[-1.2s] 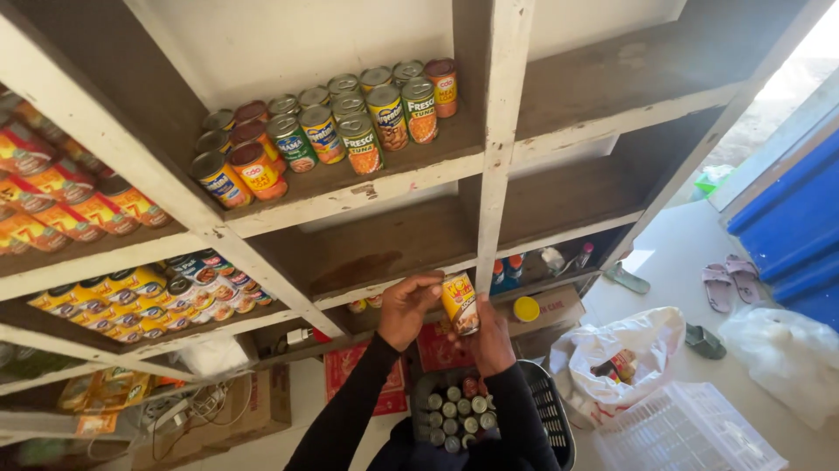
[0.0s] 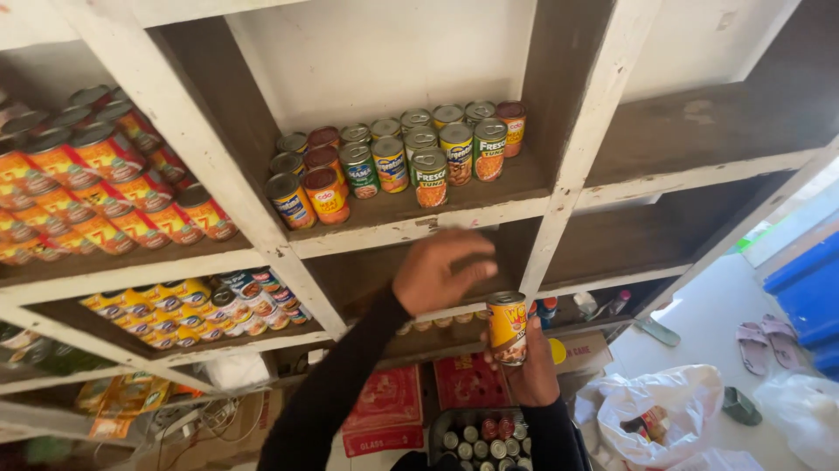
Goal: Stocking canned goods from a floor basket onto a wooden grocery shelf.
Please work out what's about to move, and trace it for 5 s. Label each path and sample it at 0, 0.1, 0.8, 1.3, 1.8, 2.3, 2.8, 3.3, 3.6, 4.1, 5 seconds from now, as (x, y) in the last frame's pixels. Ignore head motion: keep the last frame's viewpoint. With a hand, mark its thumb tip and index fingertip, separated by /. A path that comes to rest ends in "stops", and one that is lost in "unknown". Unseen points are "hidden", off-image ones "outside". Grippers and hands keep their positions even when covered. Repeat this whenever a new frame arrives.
yellow-label can: (507, 328) (508, 327) (565, 351) (545, 336) (515, 332) (513, 321) (490, 310) (488, 312) (485, 313) (493, 253) (535, 122)
orange meat loaf can: (511, 128) (511, 128) (499, 96) (487, 66) (321, 114) (317, 121) (319, 121) (320, 120) (320, 120) (314, 106) (314, 106)
left hand: (491, 270)/(487, 251) (492, 211)/(488, 192) (516, 131)/(525, 93) (486, 73)/(489, 36) (322, 97)/(313, 81) (319, 110)/(304, 92) (319, 100)/(308, 88) (324, 105)/(316, 86) (336, 109)/(320, 74) (460, 202)/(467, 189) (523, 106)/(530, 92)
right hand: (541, 318)/(500, 316) (534, 322)/(499, 314) (546, 353)/(552, 337) (530, 345)/(536, 328) (497, 341)/(503, 323) (494, 330)/(500, 314) (472, 322)/(478, 305) (470, 323)/(477, 305) (467, 324)/(475, 303) (473, 271)/(479, 251) (511, 168)/(558, 136)

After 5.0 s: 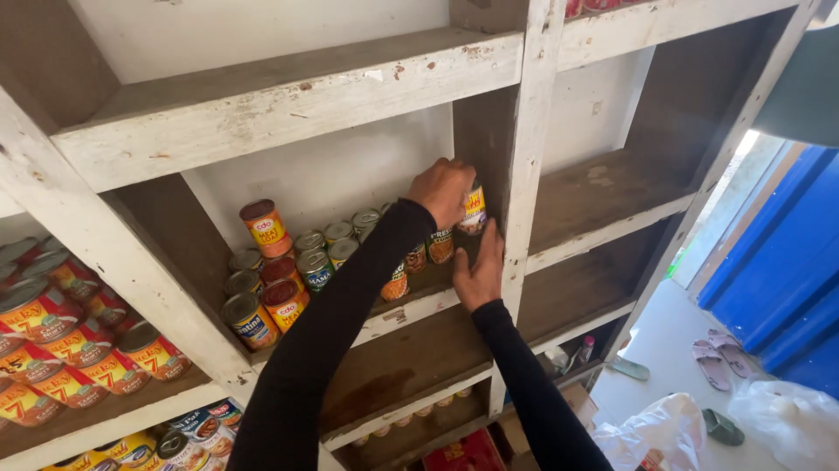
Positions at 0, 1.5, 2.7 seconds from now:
yellow-label can: (472, 208) (453, 208) (451, 210)
left hand: (459, 197)/(462, 186) (462, 204)/(451, 183) (454, 189)/(434, 172)
right hand: (461, 250)/(494, 218) (462, 241)/(464, 211) (463, 238)/(466, 209)

